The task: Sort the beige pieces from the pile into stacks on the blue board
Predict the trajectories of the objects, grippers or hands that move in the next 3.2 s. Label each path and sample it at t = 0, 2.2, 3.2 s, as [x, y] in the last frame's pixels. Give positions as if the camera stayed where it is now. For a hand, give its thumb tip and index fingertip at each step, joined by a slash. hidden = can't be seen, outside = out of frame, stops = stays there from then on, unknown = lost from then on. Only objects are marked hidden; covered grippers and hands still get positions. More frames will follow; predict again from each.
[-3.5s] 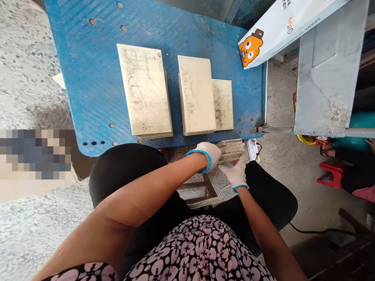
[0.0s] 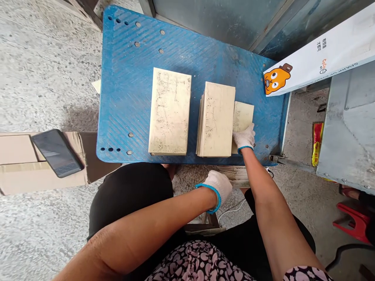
beige rectangular plate: hidden [250, 201] [257, 162]
left hand: [222, 189]/[222, 187] [227, 202]/[226, 193] [251, 171]/[242, 180]
right hand: [229, 130]/[251, 123] [245, 196]/[272, 189] [234, 177]/[262, 160]

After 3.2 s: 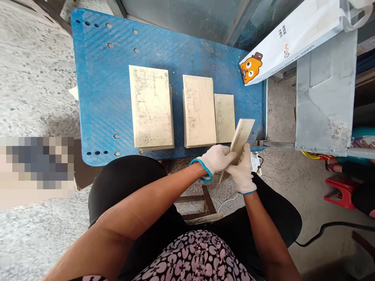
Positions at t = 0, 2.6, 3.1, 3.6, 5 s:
beige rectangular plate: [238, 144] [257, 130] [257, 130] [257, 130] hidden
beige rectangular plate: hidden [228, 170] [228, 175] [231, 175] [236, 121]
left hand: [235, 154]/[228, 163] [223, 174]/[218, 173] [225, 182]/[218, 183] [228, 182]/[228, 179] [240, 109]/[233, 116]

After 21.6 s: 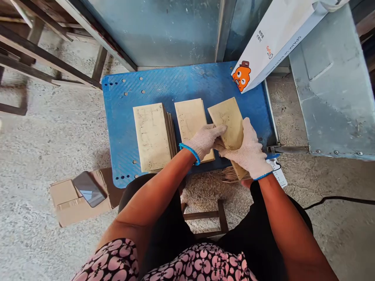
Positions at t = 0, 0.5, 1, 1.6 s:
beige rectangular plate: [230, 131] [238, 132] [226, 124] [225, 125]
left hand: [230, 125]/[231, 132] [230, 175]/[226, 171] [214, 185]/[218, 186] [215, 185]/[220, 184]
right hand: [221, 153]/[246, 119] [226, 141]/[250, 122] [217, 135]/[236, 117] [215, 126]/[234, 110]

